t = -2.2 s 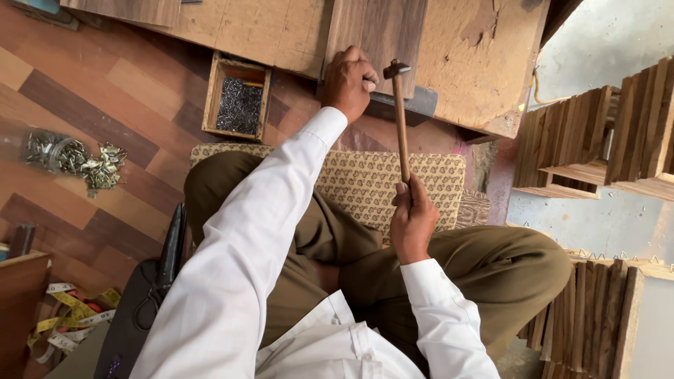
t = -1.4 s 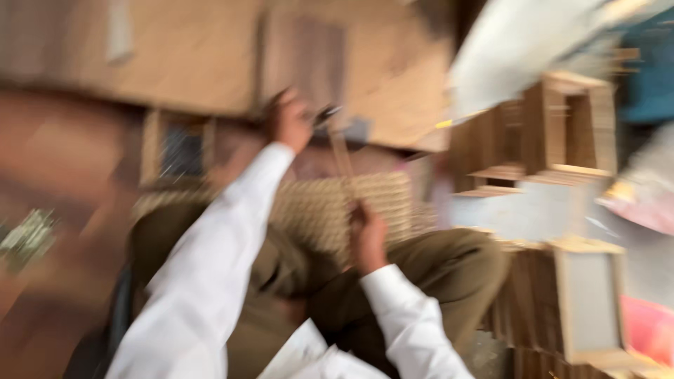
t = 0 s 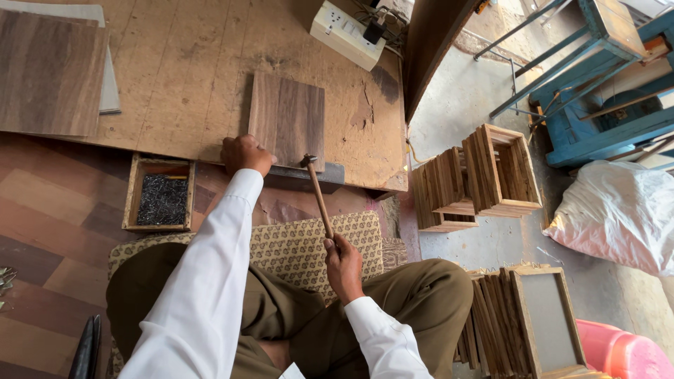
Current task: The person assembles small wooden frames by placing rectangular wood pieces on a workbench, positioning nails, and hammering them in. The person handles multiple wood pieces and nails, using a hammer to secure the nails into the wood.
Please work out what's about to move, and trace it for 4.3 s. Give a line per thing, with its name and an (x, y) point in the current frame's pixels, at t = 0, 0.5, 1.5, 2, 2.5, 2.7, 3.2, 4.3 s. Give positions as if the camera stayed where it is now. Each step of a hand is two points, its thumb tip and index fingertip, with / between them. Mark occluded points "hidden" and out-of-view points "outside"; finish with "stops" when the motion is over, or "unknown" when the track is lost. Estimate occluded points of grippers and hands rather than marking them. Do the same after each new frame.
small hammer with wooden handle: (320, 202) (327, 194) (323, 195) (334, 195) (346, 199) (353, 205) (351, 234) (351, 234)
wooden frame with wood-grain backing attached: (288, 120) (284, 118) (284, 120) (282, 119) (281, 113) (319, 117) (439, 234) (546, 319)
left hand: (273, 158)/(260, 151) (267, 156)/(257, 148) (264, 154)/(259, 150) (267, 157)/(251, 146) (259, 136)/(241, 118) (276, 132)/(272, 119) (359, 208)/(360, 201) (271, 247)/(274, 237)
right hand: (326, 238)/(328, 238) (338, 237)/(339, 232) (331, 237)/(333, 228) (338, 243)/(335, 237) (339, 225)/(341, 222) (358, 221)/(361, 216) (492, 293)/(488, 265) (515, 322)/(528, 322)

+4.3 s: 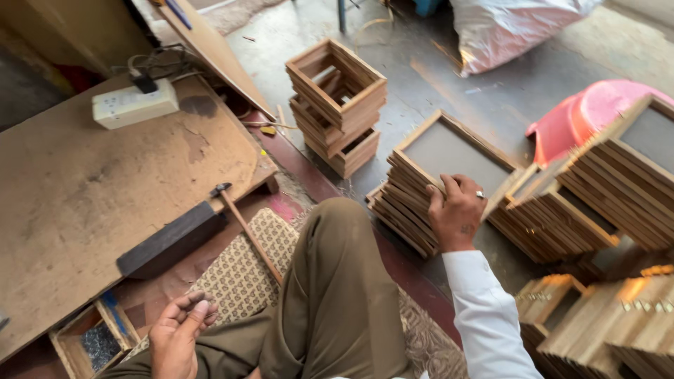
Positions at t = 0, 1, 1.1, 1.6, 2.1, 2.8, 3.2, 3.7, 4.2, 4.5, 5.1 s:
wooden frame with wood-grain backing attached: (455, 160) (434, 160) stops
open rectangular wooden frame: hidden (231, 56) (162, 72) (45, 261) (31, 260) (25, 264) (1, 282) (31, 270) stops
dark wood-grain panel: outside outside outside outside outside outside outside outside (106, 227) (103, 230) (111, 227)
left hand: (200, 305)/(202, 294) (182, 290)/(182, 285) (177, 282)/(176, 277) (101, 263)/(107, 252) (104, 267)/(109, 260) (126, 263)/(118, 263) outside (20, 316)/(6, 322) (122, 275)/(115, 269) (136, 278)/(119, 269) (129, 282)/(116, 277)
right hand: (430, 186)/(439, 178) (328, 92)/(324, 85) (300, 98)/(294, 86) (228, 179)/(227, 187) (216, 188)/(216, 197) (197, 217)/(187, 215) (196, 214)/(188, 207) (197, 198)/(196, 188) (210, 213)/(208, 198) (210, 213)/(202, 208) (209, 214)/(201, 214)

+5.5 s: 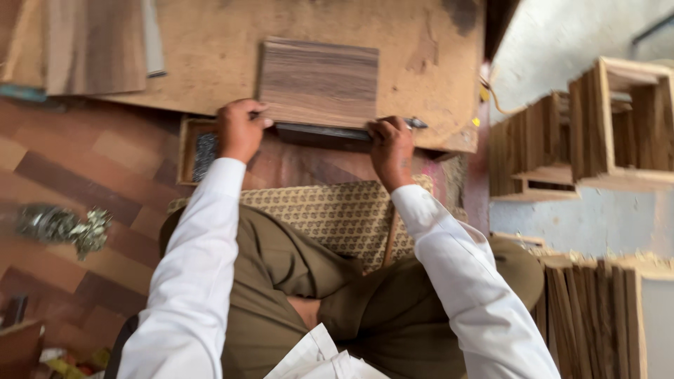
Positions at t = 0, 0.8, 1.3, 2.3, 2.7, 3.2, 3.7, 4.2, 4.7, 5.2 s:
dark wood-grain panel: (319, 84) (312, 112) (338, 56) (316, 79) (316, 80) (314, 80) (317, 82) (320, 82) (314, 81) (314, 80)
left hand: (270, 121)/(264, 105) (267, 90)/(253, 65) (290, 125)/(268, 94) (272, 121)/(265, 109) (270, 119)/(265, 109) (270, 115)/(268, 107) (219, 164)/(226, 154) (230, 163)/(232, 156) (250, 123)/(247, 121) (363, 120)/(365, 118)
right hand: (376, 129)/(371, 124) (387, 106)/(438, 63) (399, 108)/(395, 94) (374, 126)/(373, 121) (374, 125)/(373, 120) (375, 125)/(375, 121) (366, 139)/(367, 117) (365, 145)/(371, 117) (371, 144)/(374, 115) (372, 148)/(375, 123)

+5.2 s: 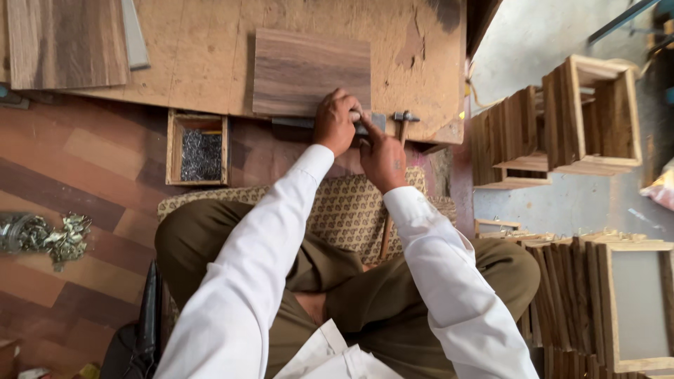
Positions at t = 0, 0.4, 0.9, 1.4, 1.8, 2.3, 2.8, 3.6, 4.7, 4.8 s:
small hammer with wooden handle: (389, 219) (391, 184) (380, 165) (383, 162) (399, 152) (403, 154) (377, 160) (346, 153) stops
dark wood-grain panel: (312, 74) (310, 76) (312, 74) (312, 76) (313, 77) (312, 76) (314, 72) (339, 74) stops
left hand: (353, 114)/(355, 112) (348, 114)/(351, 115) (350, 118)/(354, 117) (350, 116)/(353, 116) (340, 110)/(346, 103) (341, 110)/(349, 95) (344, 112)/(351, 96) (300, 119)/(297, 108) (210, 153)/(208, 146) (212, 135)/(212, 136)
right hand: (364, 142)/(366, 117) (379, 204)/(389, 189) (384, 215)/(384, 211) (384, 212)/(391, 204) (393, 205)/(398, 196) (400, 208)/(402, 202) (387, 205)/(391, 201) (360, 197)/(364, 189) stops

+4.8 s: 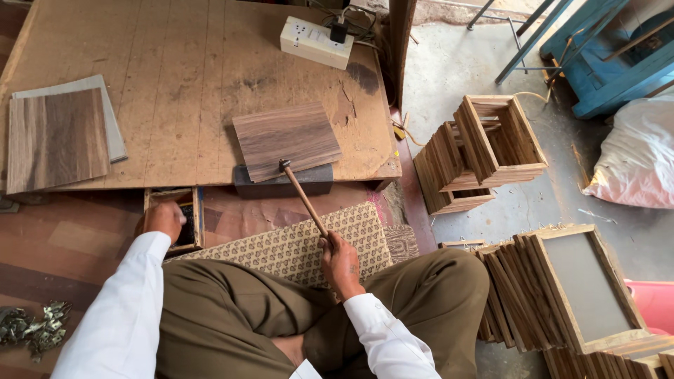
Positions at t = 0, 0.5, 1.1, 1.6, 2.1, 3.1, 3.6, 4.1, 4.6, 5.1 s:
small hammer with wooden handle: (306, 203) (303, 203) (300, 204) (300, 205) (302, 204) (293, 202) (290, 207) (298, 200) (304, 202) (301, 192)
left hand: (186, 211)/(185, 212) (183, 194)/(185, 196) (165, 203)/(171, 205) (182, 193)/(183, 190) (267, 172)/(269, 173) (275, 178)/(272, 174) (276, 176)/(270, 175) (266, 177)/(262, 178) stops

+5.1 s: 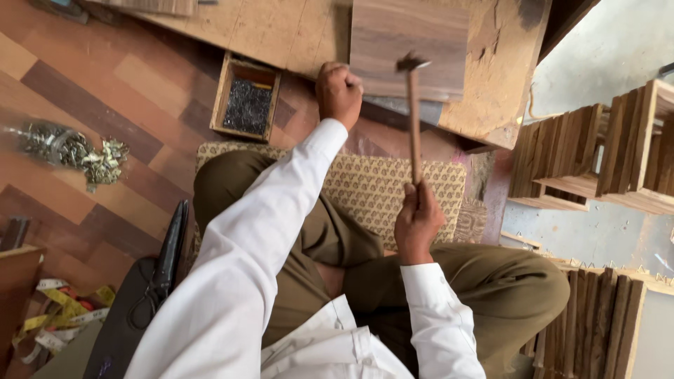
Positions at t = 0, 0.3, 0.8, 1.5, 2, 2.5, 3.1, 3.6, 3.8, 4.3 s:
small hammer with wooden handle: (415, 128) (403, 150) (401, 254) stops
dark wood-grain panel: (409, 49) (407, 48) (405, 76) (414, 93) (403, 92) (395, 80) (379, 54) stops
left hand: (355, 83)/(352, 85) (356, 80)/(354, 78) (365, 116)/(354, 96) (352, 91)/(349, 87) (361, 110)/(351, 102) (331, 67)/(328, 63) (317, 70)/(315, 72) (314, 70)/(311, 62) (312, 68)/(312, 65) (246, 116)/(256, 113)
right hand: (410, 186)/(416, 176) (405, 199)/(402, 198) (412, 230)/(420, 214) (413, 153)/(419, 143) (431, 148)/(444, 142) (422, 138)/(425, 131) (426, 100)/(432, 97) (428, 96)/(432, 94) stops

